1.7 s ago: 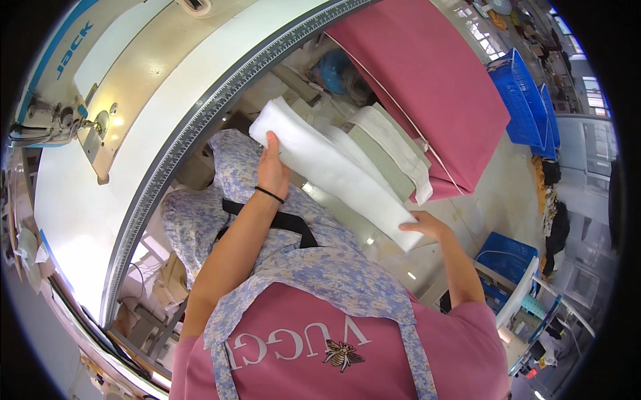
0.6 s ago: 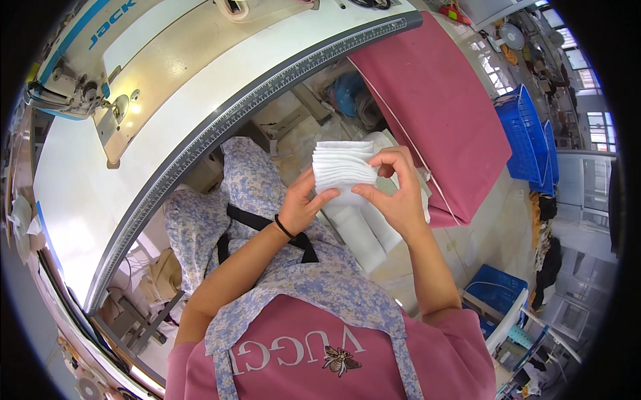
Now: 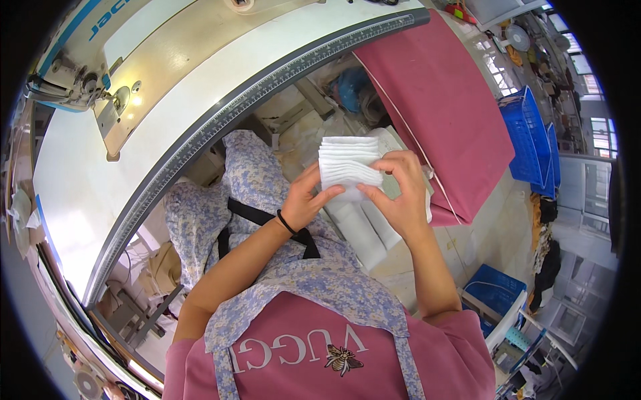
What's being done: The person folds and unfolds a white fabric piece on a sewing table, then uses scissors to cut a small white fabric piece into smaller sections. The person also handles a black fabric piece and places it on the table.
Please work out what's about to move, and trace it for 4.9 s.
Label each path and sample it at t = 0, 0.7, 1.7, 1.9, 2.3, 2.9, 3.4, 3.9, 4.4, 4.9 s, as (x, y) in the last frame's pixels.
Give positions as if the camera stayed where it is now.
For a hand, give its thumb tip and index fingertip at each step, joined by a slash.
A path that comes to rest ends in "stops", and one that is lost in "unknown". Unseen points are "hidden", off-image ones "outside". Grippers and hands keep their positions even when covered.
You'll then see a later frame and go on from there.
stack of white fabric strips: (350, 172) (366, 175) (341, 179) (343, 182) (346, 174) (346, 180) (349, 187) (349, 190) (349, 194) (349, 201)
black-handled scissors: (386, 1) (386, 1) outside outside (460, 54) (410, 217) (397, 212) (397, 214) (394, 213) (390, 210)
left hand: (340, 190)/(339, 167) (321, 133)/(308, 110) (333, 179)/(337, 173) (336, 182)/(340, 176) (338, 173)/(341, 168) (343, 175)/(347, 169) (348, 180)/(349, 177) (350, 183)/(352, 180) (351, 186)/(352, 183) (352, 191)/(353, 187)
right hand: (365, 186)/(377, 167) (382, 176)/(396, 169) (372, 3)/outside outside (443, 56)/(449, 47) (417, 235)/(415, 211) (406, 228)/(404, 206) (402, 225)/(405, 213) (401, 223)/(403, 209) (394, 220)/(398, 209)

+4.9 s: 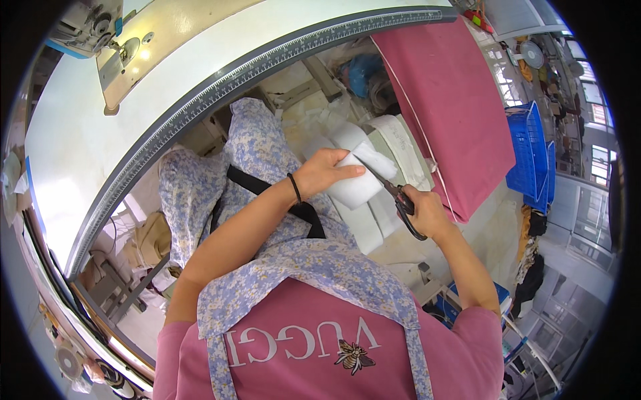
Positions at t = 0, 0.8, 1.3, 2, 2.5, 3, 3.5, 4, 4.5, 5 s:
stack of white fabric strips: (356, 182) (354, 183) (352, 183) (297, 199) (289, 197) (293, 194) (330, 199) stops
stack of white fabric strips: (385, 213) (385, 213) (385, 213) (385, 213) (385, 213) (341, 178) (323, 138) (322, 123) (360, 144) (370, 150)
black-handled scissors: (398, 196) (385, 188) (387, 188) outside outside stops
left hand: (362, 171)/(362, 168) (357, 171)/(360, 169) (352, 175)/(353, 173) (237, 208)/(246, 209) (244, 202)/(249, 208) (253, 202)/(255, 207) (288, 163)/(287, 159) (319, 120)/(327, 119) (348, 141)/(352, 132) (360, 156)/(359, 147)
right hand: (398, 207)/(403, 197) (390, 201)/(393, 189) (388, 195)/(393, 189) outside (337, 112)/(345, 111) (316, 165)/(331, 151) (332, 151)/(338, 148) (342, 166)/(350, 155) (362, 148)/(376, 142) (374, 162)/(388, 152)

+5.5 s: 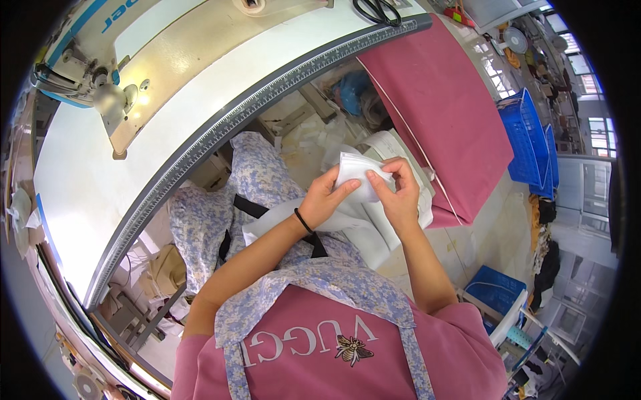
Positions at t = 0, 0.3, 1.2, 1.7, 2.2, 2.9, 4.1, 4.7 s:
stack of white fabric strips: (361, 177) (355, 184) (346, 187) (356, 186) (360, 197) (361, 201) (356, 210) (328, 201)
black-handled scissors: (376, 8) (376, 8) (435, 61) (423, 229) (415, 220) (415, 222) (391, 208) (421, 49)
left hand: (357, 182)/(358, 172) (350, 181)/(351, 177) (341, 174)/(347, 176) (354, 175)/(358, 178) (359, 188)/(362, 188) (360, 191)/(364, 190) (357, 198)/(360, 198) (320, 196)/(323, 188)
right hand: (369, 175)/(381, 171) (373, 164)/(376, 159) (412, 63)/(424, 73) (427, 245)/(421, 225) (420, 237)/(417, 219) (419, 235)/(419, 224) (395, 215)/(396, 205) (418, 62)/(429, 60)

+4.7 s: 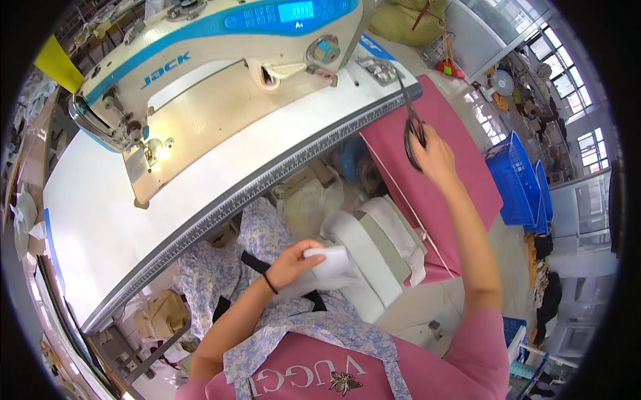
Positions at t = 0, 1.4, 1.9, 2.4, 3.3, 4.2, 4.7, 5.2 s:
stack of white fabric strips: (319, 283) (311, 280) (336, 264) (329, 258) (327, 243) hidden hidden hidden
stack of white fabric strips: (329, 264) (311, 276) (330, 261) (321, 258) (326, 243) hidden hidden hidden
black-handled scissors: (413, 122) (374, 85) (374, 85) (374, 85) (374, 85) (374, 85) hidden hidden
left hand: (321, 259)/(324, 252) (276, 299)/(292, 272) (304, 226)/(310, 204) (303, 239)/(304, 233) (301, 209)/(299, 210) (189, 295)/(190, 285) (124, 376)/(115, 372) (112, 374)/(92, 370)
right hand: (409, 136)/(420, 132) (330, 231)/(329, 226) (320, 245)/(318, 229) (357, 261)/(356, 240) (362, 290)/(368, 279) (361, 243)/(362, 239) (281, 261)/(279, 259) (261, 265)/(262, 265)

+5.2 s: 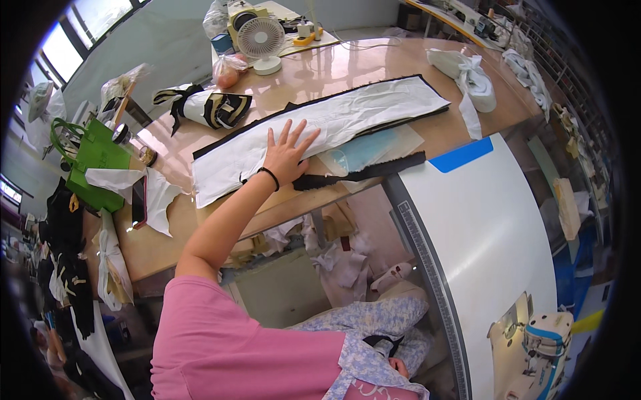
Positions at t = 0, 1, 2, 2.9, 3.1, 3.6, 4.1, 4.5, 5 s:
long white pattern sheet: (319, 125) (336, 121) (343, 112) (351, 211) (369, 229) (407, 240) (383, 238) (325, 239) (202, 139)
left hand: (306, 161)/(316, 132) (318, 147)/(333, 134) (351, 123)/(357, 114) (375, 228)/(400, 210) (372, 251)/(397, 233) (337, 264)/(350, 251) (376, 259)/(383, 240) (336, 236)/(340, 221) (170, 156)/(169, 151)
right hand: (391, 361)/(388, 359) (393, 349)/(388, 349) (397, 348)/(391, 347) (423, 212)/(456, 176) (447, 208)/(457, 178) (468, 227)/(465, 204) (392, 234)/(409, 204) (338, 269)/(341, 231) (393, 268)/(390, 244)

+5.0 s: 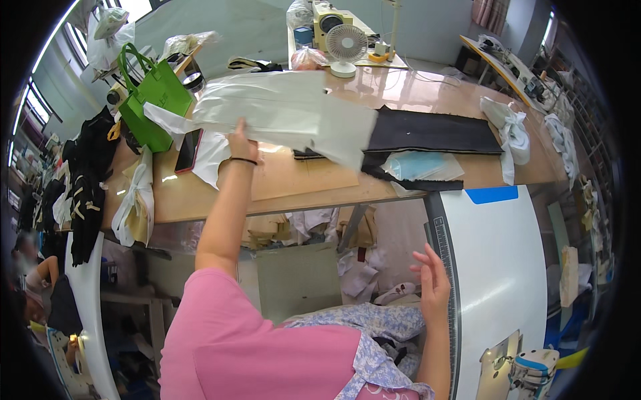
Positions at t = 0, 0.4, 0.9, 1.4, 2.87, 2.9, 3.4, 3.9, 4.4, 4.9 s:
long white pattern sheet: (280, 112) (245, 122) (245, 129) (231, 120) stops
left hand: (242, 118)/(241, 113) (215, 127)/(223, 131) (293, 138)/(298, 136) (285, 129)/(285, 129) (324, 151)/(325, 137) (326, 153)/(326, 138) (329, 153)/(325, 146) (323, 152)/(331, 140) (338, 154)/(338, 142) (337, 145)/(332, 143)
right hand: (426, 267)/(427, 246) (419, 281)/(418, 265) (440, 282)/(435, 271) (457, 296)/(454, 285) (477, 261)/(473, 250) stops

